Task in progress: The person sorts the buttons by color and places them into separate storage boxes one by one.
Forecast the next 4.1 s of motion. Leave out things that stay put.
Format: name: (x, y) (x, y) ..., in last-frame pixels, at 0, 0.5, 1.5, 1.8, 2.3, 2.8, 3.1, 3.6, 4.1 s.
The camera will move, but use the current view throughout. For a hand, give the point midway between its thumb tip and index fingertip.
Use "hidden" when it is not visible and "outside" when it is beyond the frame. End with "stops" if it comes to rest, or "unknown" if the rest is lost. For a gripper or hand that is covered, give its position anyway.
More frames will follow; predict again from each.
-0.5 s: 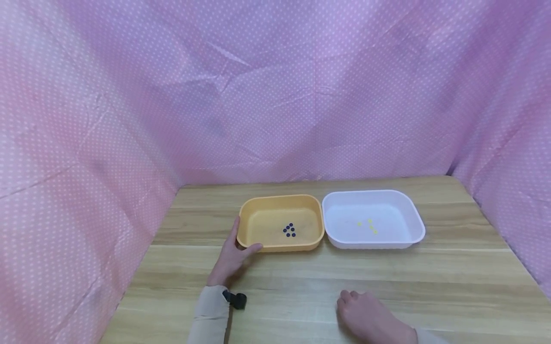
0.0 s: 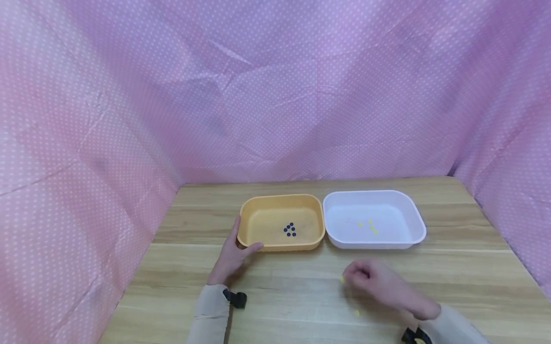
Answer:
small yellow button: (343, 278) (362, 228) (372, 208) (372, 205) (368, 208) (371, 222) (372, 224) stops
right hand: (345, 282) (367, 236) (377, 216) (379, 214) (378, 214) (379, 223) (380, 225) (383, 226) (376, 222)

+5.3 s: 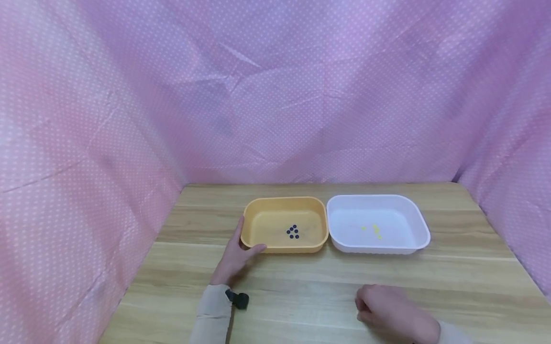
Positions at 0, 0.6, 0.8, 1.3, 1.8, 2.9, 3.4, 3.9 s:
right hand: (363, 321) (361, 317) (358, 316) (355, 315) (357, 312) (372, 231) (375, 221) (366, 229)

